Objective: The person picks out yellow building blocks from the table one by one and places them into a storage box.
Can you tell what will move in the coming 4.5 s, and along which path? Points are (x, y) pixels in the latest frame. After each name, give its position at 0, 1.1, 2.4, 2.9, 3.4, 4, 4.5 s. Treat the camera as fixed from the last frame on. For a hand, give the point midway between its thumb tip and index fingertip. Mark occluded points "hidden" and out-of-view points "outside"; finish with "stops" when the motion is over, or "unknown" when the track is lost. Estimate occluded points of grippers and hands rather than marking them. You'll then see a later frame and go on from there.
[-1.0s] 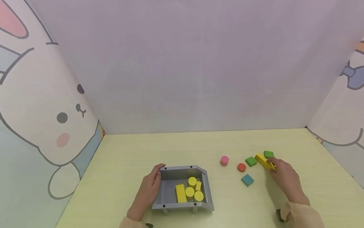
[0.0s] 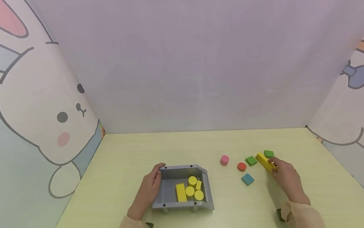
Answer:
long yellow rectangular block: (266, 162) (267, 163) (252, 163) (242, 164) (232, 166) (219, 171) (210, 174)
right hand: (273, 165) (275, 166) (261, 166) (251, 166) (242, 168) (230, 171) (220, 174)

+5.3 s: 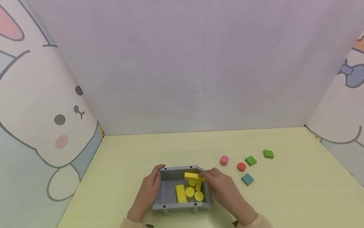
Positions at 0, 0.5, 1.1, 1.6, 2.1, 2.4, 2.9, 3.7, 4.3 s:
long yellow rectangular block: (196, 177) (189, 178) (181, 177) (177, 180) (173, 182) stops
right hand: (207, 178) (199, 178) (191, 176) (186, 178) (182, 178) (181, 179) (181, 180) (181, 180) (190, 180)

